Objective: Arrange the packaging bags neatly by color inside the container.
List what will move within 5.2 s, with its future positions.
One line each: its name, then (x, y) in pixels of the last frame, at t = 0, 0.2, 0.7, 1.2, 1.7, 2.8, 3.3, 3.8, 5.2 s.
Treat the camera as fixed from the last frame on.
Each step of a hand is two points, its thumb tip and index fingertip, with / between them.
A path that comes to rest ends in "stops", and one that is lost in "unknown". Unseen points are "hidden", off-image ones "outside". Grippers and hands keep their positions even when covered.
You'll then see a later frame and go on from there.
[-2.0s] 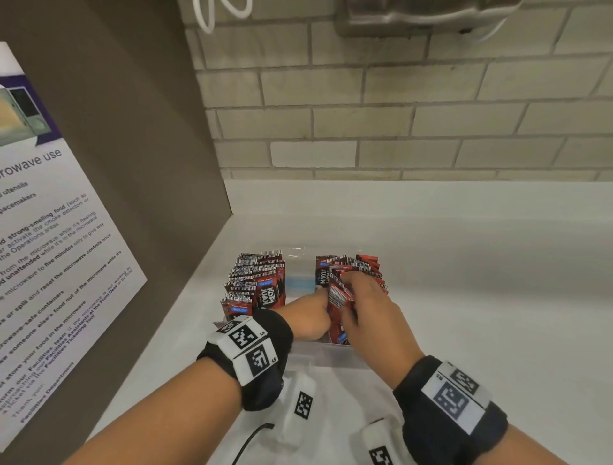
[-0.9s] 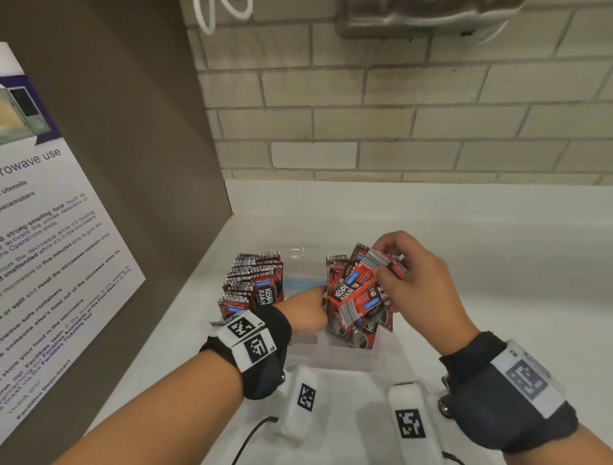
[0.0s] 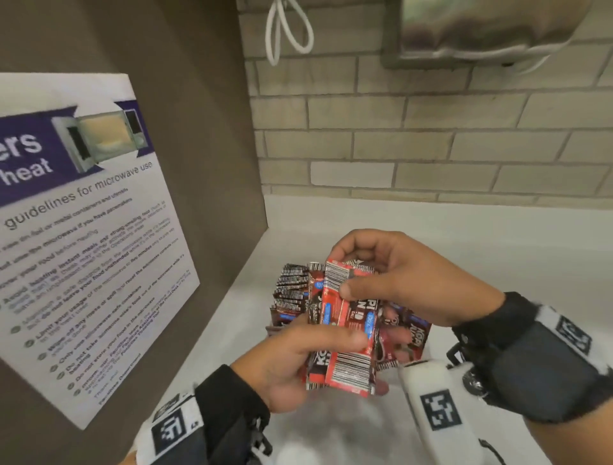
bunch of red and black coffee sachets: (343, 326) (289, 319) (232, 293) (207, 282) (230, 280) (250, 223) (185, 255) (195, 259) (221, 288)
red and black coffee sachet: (351, 328) (296, 317) (273, 263) (268, 274) (269, 303) (320, 272) (312, 320) (316, 320) (320, 317)
left hand: (383, 355)/(398, 319) (319, 340)/(329, 315) (254, 287)/(271, 276) (228, 267)/(238, 265) (257, 288)/(255, 267) (279, 245)/(266, 228) (216, 261)/(211, 244) (225, 265)/(225, 257) (245, 292)/(237, 280)
right hand: (335, 289)/(330, 265) (283, 275)/(285, 252) (280, 253)/(286, 239) (284, 291)/(269, 281) (270, 270)/(260, 239) (328, 268)/(329, 267) (317, 311)/(323, 304) (323, 320)/(325, 306) (314, 338)/(314, 319)

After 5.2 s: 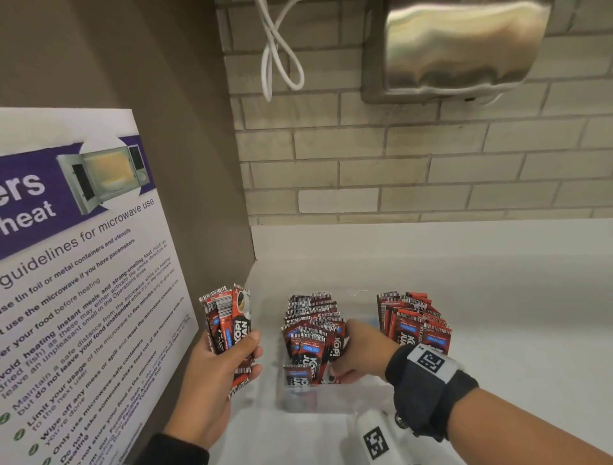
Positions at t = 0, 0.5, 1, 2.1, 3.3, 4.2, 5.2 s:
bunch of red and black coffee sachets: (230, 331) (241, 340) (261, 313) (250, 342) (256, 348) (258, 329) (257, 328)
left hand: (258, 333)/(247, 320) (267, 343)/(257, 332) (281, 329)/(271, 308) (275, 350)/(263, 330) (282, 359)/(273, 340) (282, 340)/(270, 317) (281, 337)/(269, 320)
right hand: (332, 374)/(328, 353) (331, 361)/(320, 352) (313, 350)/(319, 346) (325, 364)/(319, 347) (324, 360)/(328, 328) (339, 347)/(337, 340) (338, 340)/(338, 326)

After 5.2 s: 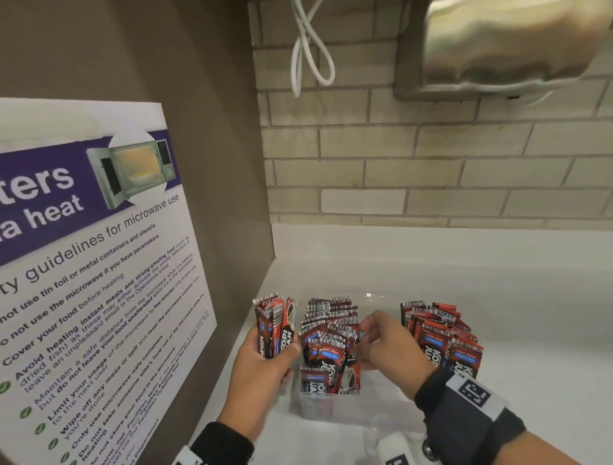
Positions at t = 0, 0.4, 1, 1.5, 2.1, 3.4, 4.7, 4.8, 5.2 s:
bunch of red and black coffee sachets: (275, 330) (263, 310) (278, 330) (277, 326) (279, 321) (272, 337) (271, 354) (271, 354) (278, 319)
left hand: (299, 342)/(287, 322) (285, 327)/(280, 312) (298, 350)/(294, 327) (295, 345)/(291, 322) (296, 339)/(294, 318) (295, 354)/(290, 332) (292, 371)/(286, 348) (294, 368)/(287, 346) (299, 336)/(291, 314)
right hand: (358, 348)/(359, 333) (346, 355)/(357, 336) (347, 350)/(342, 350) (320, 360)/(329, 346) (320, 359)/(321, 332) (341, 354)/(358, 345) (366, 361)/(355, 349) (359, 362)/(345, 350) (328, 337)/(336, 324)

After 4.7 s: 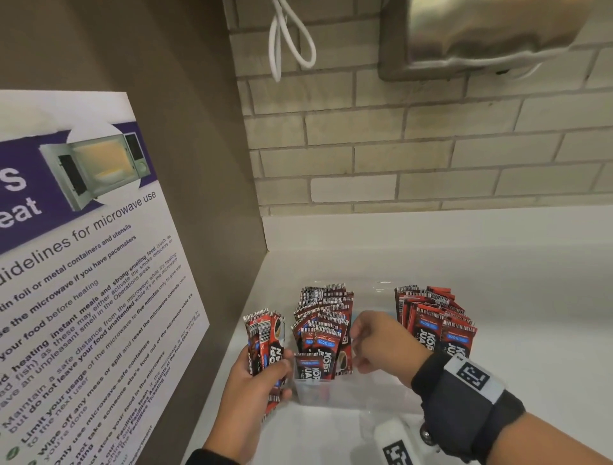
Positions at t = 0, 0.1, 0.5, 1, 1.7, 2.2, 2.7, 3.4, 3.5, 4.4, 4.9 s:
bunch of red and black coffee sachets: (266, 350) (267, 350) (271, 314) (276, 297) (269, 318) (248, 324) (257, 345) (261, 331) (264, 325) (256, 348) (261, 353)
left hand: (289, 366)/(282, 343) (291, 363)/(283, 341) (294, 330)/(285, 308) (300, 312)/(290, 296) (289, 335)/(285, 322) (276, 334)/(263, 322) (289, 356)/(272, 340) (287, 344)/(279, 325) (288, 339)/(281, 319) (284, 352)/(279, 341) (286, 359)/(278, 344)
right hand: (363, 351)/(352, 340) (356, 352)/(342, 341) (324, 329)/(332, 316) (327, 331)/(326, 326) (321, 346)/(322, 343) (331, 350)/(318, 332) (353, 331)/(339, 323) (320, 348)/(309, 331) (320, 350)/(305, 336) (342, 345)/(319, 337) (331, 356)/(333, 357)

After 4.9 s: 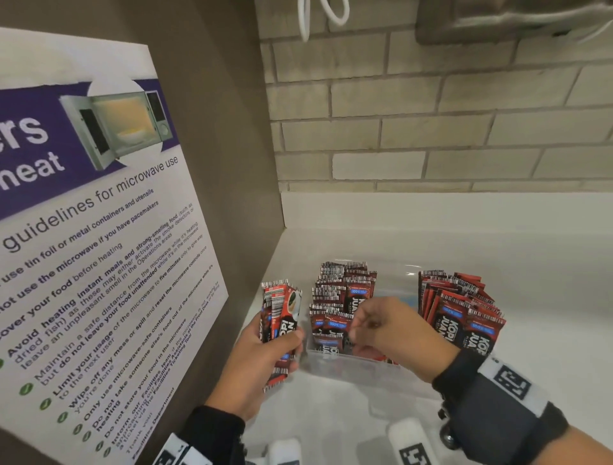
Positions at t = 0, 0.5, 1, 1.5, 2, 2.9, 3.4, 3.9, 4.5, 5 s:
bunch of red and black coffee sachets: (279, 326) (276, 326) (271, 326) (273, 330) (272, 330) (267, 329) stops
red and black coffee sachet: (382, 354) (382, 354) (386, 343) (383, 343) (384, 340) (383, 327) (404, 338) (415, 342) hidden hidden
red and black coffee sachet: (357, 299) (357, 299) (357, 299) (357, 299) (357, 299) (357, 299) (357, 299) (357, 299) (366, 326) (363, 331)
left hand: (304, 333)/(296, 319) (302, 331)/(295, 321) (296, 330)/(290, 319) (299, 335)/(291, 322) (298, 334)/(290, 321) (291, 330)/(285, 320) (292, 331)/(283, 320) (291, 330)/(282, 319) (291, 331)/(281, 319) (289, 329)/(278, 317)
right hand: (349, 334)/(351, 335) (341, 338)/(347, 330) (389, 321)/(385, 325) (384, 350)/(378, 326) (387, 346)/(380, 313) (389, 324)/(381, 312) (400, 326)/(382, 313) (413, 323)/(391, 336) (364, 310)/(356, 292) (365, 336)/(376, 305)

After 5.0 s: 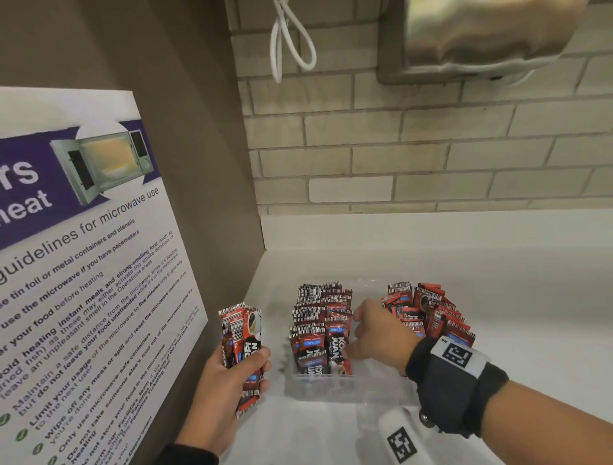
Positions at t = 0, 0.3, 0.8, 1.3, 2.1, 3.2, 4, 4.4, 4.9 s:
bunch of red and black coffee sachets: (242, 351) (244, 354) (245, 355) (237, 343) (238, 327) (234, 326) (240, 329) (262, 341) (266, 345)
red and black coffee sachet: (338, 347) (337, 345) (336, 333) (336, 341) hidden hidden hidden hidden hidden
red and black coffee sachet: hidden hidden hidden (247, 335) (296, 312) (337, 340) (334, 339) (332, 345) (332, 345)
red and black coffee sachet: hidden hidden hidden hidden hidden (243, 328) (248, 332) (266, 343) (303, 281)
left hand: (269, 350)/(257, 338) (271, 353)/(261, 344) (272, 357)/(264, 348) (268, 343)/(261, 331) (277, 319)/(273, 304) (275, 313)/(256, 308) (280, 325)/(264, 312) (235, 303)/(289, 317) (273, 311)/(300, 324)
right hand: (343, 353)/(352, 322) (338, 375)/(341, 352) (337, 358)/(337, 340) (353, 344)/(353, 322) (314, 335)/(324, 316) (344, 342)/(351, 319) (333, 368)/(341, 337) (295, 299)/(306, 296) (314, 291)/(322, 282)

